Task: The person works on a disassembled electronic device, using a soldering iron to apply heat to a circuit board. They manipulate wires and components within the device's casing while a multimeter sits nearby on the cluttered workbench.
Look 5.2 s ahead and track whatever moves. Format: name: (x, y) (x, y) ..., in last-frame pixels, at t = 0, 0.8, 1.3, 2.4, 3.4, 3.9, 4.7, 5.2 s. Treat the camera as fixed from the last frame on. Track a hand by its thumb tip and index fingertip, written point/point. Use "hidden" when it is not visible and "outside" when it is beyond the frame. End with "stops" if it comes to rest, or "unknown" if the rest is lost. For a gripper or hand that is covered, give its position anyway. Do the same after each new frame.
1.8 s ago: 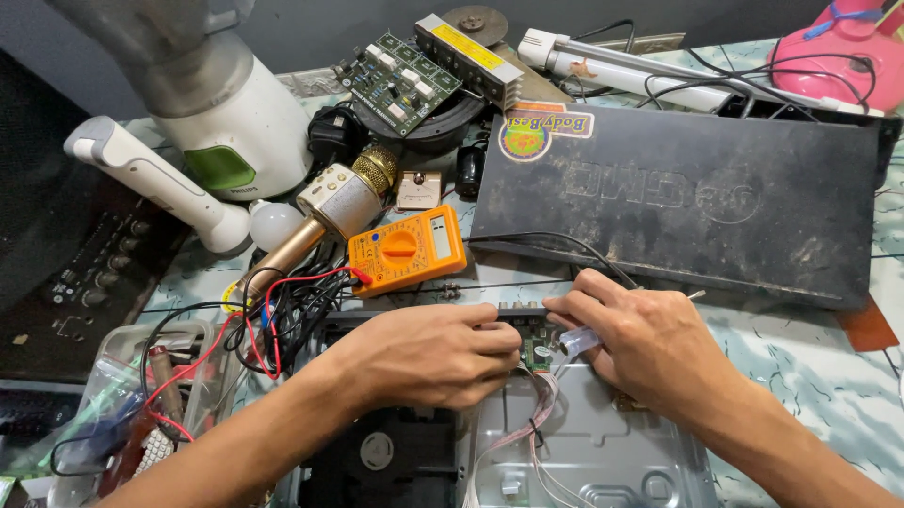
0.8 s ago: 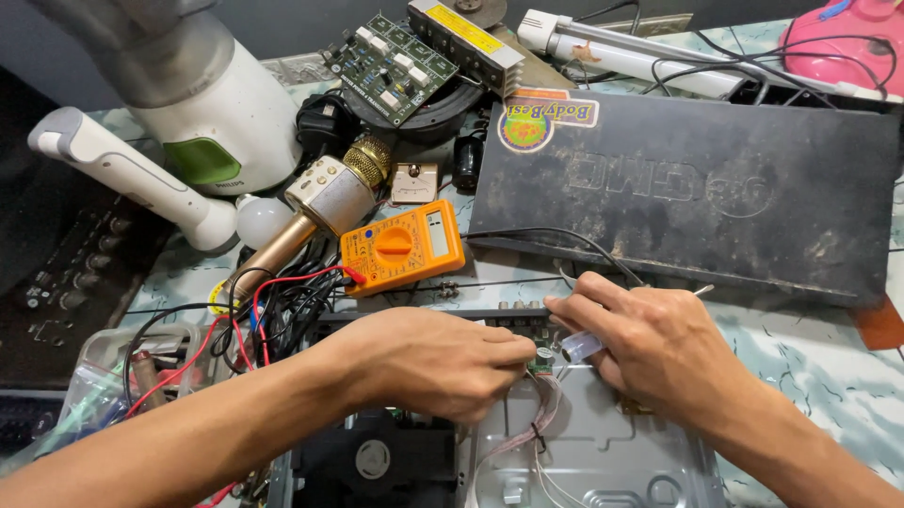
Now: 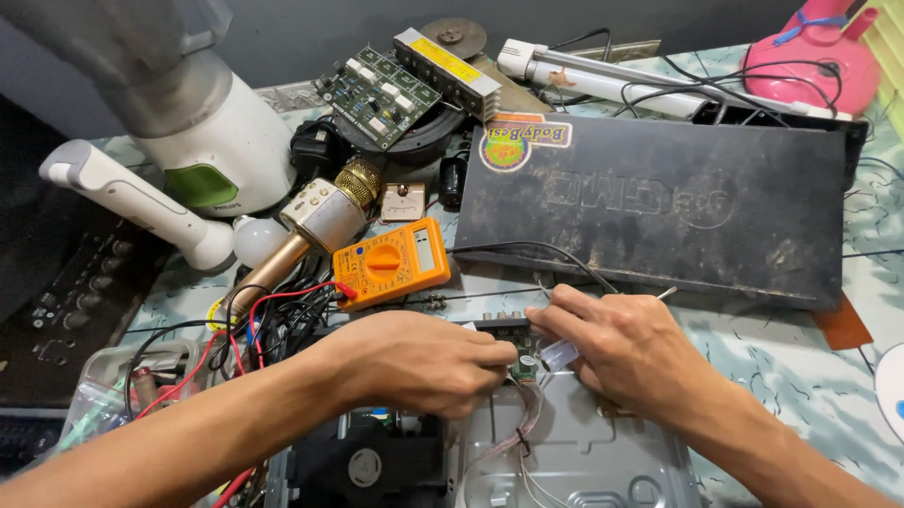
clear-handled tester screwdriver: (561, 354) (560, 357) (567, 355) (567, 351) (567, 350) (567, 349) (554, 367) (543, 388)
white flat ribbon cable: (470, 327) (470, 345) (470, 358) (482, 353) (484, 352) (475, 353) (480, 343) (477, 341)
left hand: (471, 390)/(457, 386) (484, 377)/(467, 378) (438, 384)/(426, 391) (485, 388)/(473, 380) (480, 388)/(473, 381) (466, 389)/(457, 388) (485, 397)/(472, 394) (486, 392)/(476, 386)
right hand: (588, 354)/(539, 317) (593, 351)/(540, 319) (601, 356)/(543, 318) (579, 340)/(542, 314) (579, 337)/(543, 315) (578, 341)/(540, 313) (520, 349)/(520, 331) (548, 392)/(519, 359)

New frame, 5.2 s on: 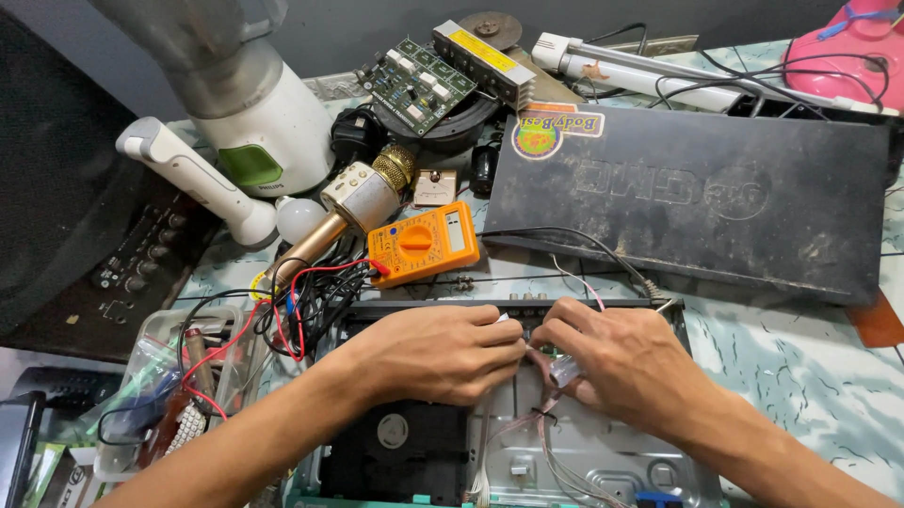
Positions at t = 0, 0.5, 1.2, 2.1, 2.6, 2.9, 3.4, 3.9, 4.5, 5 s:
clear-handled tester screwdriver: (565, 370) (594, 336) (589, 338) stops
white flat ribbon cable: (503, 319) hidden hidden hidden hidden hidden hidden hidden hidden (496, 377)
left hand: (510, 367)/(501, 362) (507, 378)/(492, 371) (521, 380)/(501, 379) (508, 368)/(488, 370) (503, 381)/(493, 376) (513, 370)/(492, 374) (500, 378)/(483, 375) (503, 384)/(480, 379) (497, 390)/(535, 371) (486, 359)/(485, 369)
right hand: (570, 375)/(543, 340) (625, 331)/(547, 289) (615, 334)/(555, 301) (618, 335)/(555, 303) (618, 337)/(554, 303) (612, 334)/(554, 305) (605, 331)/(551, 306) (616, 340)/(551, 306) stops

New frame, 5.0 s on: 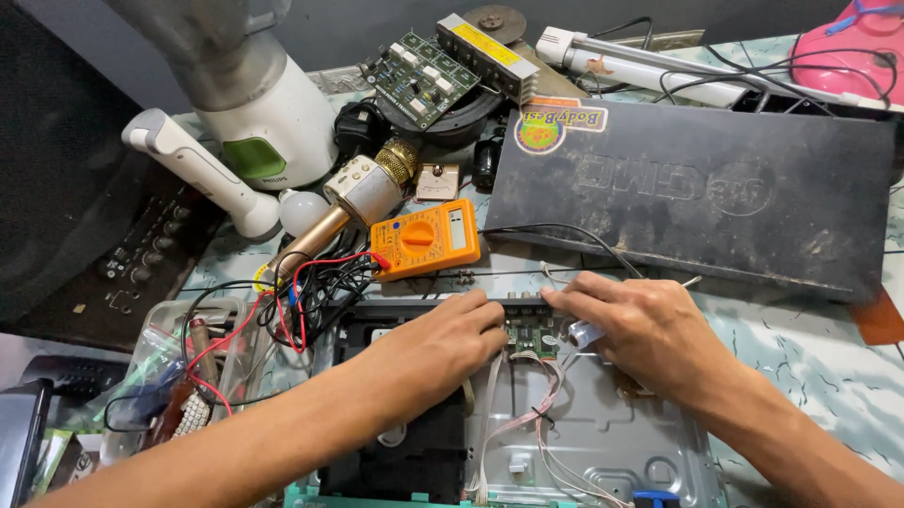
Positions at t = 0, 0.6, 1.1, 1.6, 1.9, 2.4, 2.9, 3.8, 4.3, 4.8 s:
white flat ribbon cable: (496, 368) hidden hidden hidden hidden hidden hidden hidden (491, 322) (499, 326)
left hand: (487, 351)/(485, 360) (494, 363)/(492, 364) (475, 358)/(491, 364) (476, 363)/(490, 360) (483, 356)/(494, 360) (476, 352)/(492, 354) (509, 359)/(482, 329) (511, 353)/(476, 327) (507, 350)/(491, 348) (506, 351)/(498, 356)

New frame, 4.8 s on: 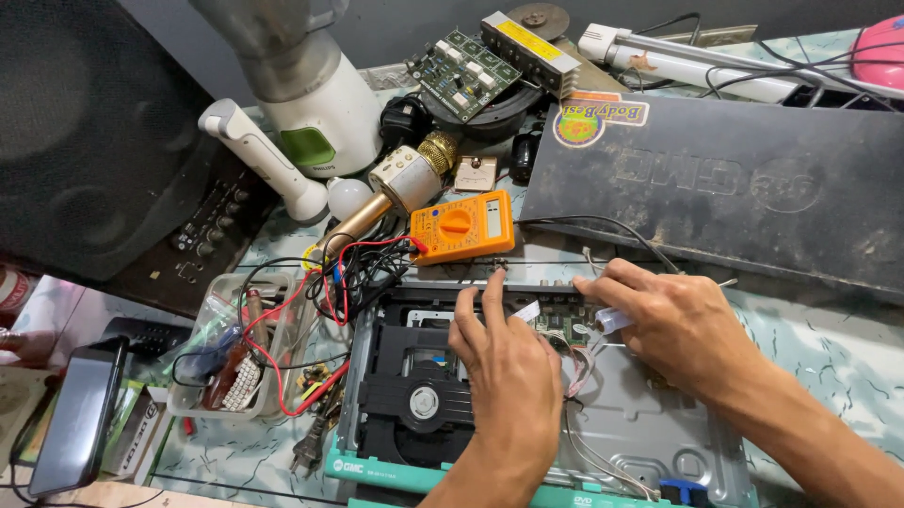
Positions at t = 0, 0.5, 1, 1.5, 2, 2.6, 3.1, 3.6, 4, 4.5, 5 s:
left hand: (533, 336)/(525, 341) (534, 342)/(518, 342) (524, 339)/(515, 324) (517, 339)/(506, 311) (523, 349)/(515, 326) (526, 343)/(506, 308) (541, 358)/(518, 339) (527, 349)/(522, 338) (525, 342)/(520, 336) (526, 333)/(517, 333) (543, 362)/(519, 336)
right hand: (633, 325)/(582, 287) (645, 319)/(584, 287) (636, 322)/(582, 288) (646, 328)/(582, 287) (646, 332)/(583, 289) (633, 313)/(582, 290) (629, 310)/(582, 289) (630, 316)/(580, 286) (644, 323)/(580, 286) (620, 306)/(580, 288) (622, 306)/(580, 288)

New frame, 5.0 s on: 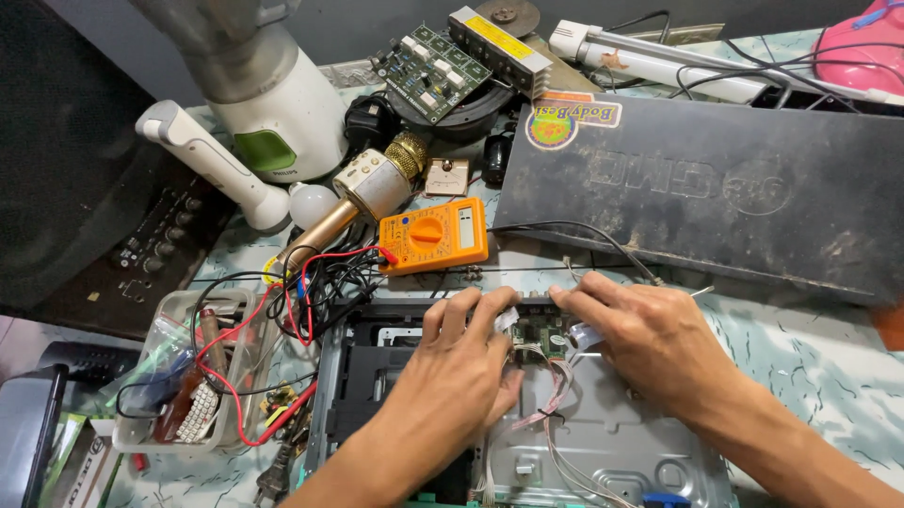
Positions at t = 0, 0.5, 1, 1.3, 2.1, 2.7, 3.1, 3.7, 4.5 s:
white flat ribbon cable: (506, 319) (511, 316) (523, 309) hidden hidden (504, 415) (505, 410) (504, 445) (511, 418)
open DVD player chassis: (511, 405) (511, 405) (511, 405) (511, 405) (513, 414) (520, 424) stops
left hand: (521, 377)/(497, 350) (509, 374)/(513, 359) (519, 377)/(506, 367) (517, 373)/(505, 373) (524, 377)/(499, 381) (522, 373)/(512, 378) (509, 362)/(514, 370) (514, 363)/(508, 369) (525, 369)/(531, 366)
right hand: (600, 315)/(558, 297) (602, 317)/(560, 298) (607, 321)/(560, 299) (600, 320)/(560, 300) (603, 321)/(559, 299) (612, 335)/(556, 310) (614, 332)/(556, 305) (608, 327)/(555, 304) (599, 321)/(555, 303)

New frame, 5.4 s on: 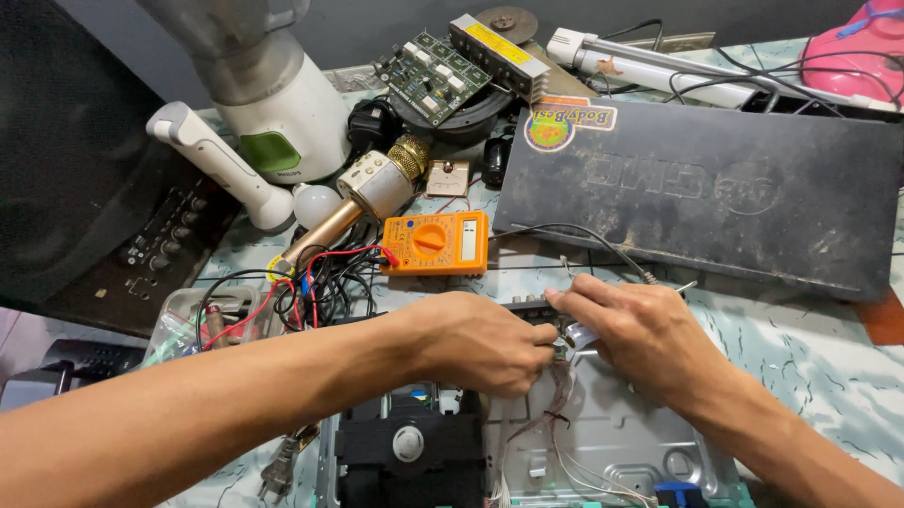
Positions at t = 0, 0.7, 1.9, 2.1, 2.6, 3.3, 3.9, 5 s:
clear-handled tester screwdriver: (581, 334) (579, 334) (576, 330) (575, 330) (575, 329) (535, 442) (577, 435) (577, 435)
white flat ribbon cable: (503, 452) (503, 426) hidden hidden (501, 360) (498, 325) (486, 313) (484, 312)
left hand: (521, 354)/(517, 358) (508, 351)/(516, 351) (502, 354)/(504, 325) (496, 355)/(506, 324) (506, 347)/(491, 344) (499, 354)/(479, 322) (478, 337)/(464, 311) (475, 334)/(466, 306)
right hand: (575, 313)/(565, 314) (573, 311)/(563, 311) (590, 309)/(550, 293) (597, 311)/(549, 292) (589, 312)/(548, 292) (539, 436)/(531, 414) (510, 364)/(501, 351) (512, 380)/(526, 369)

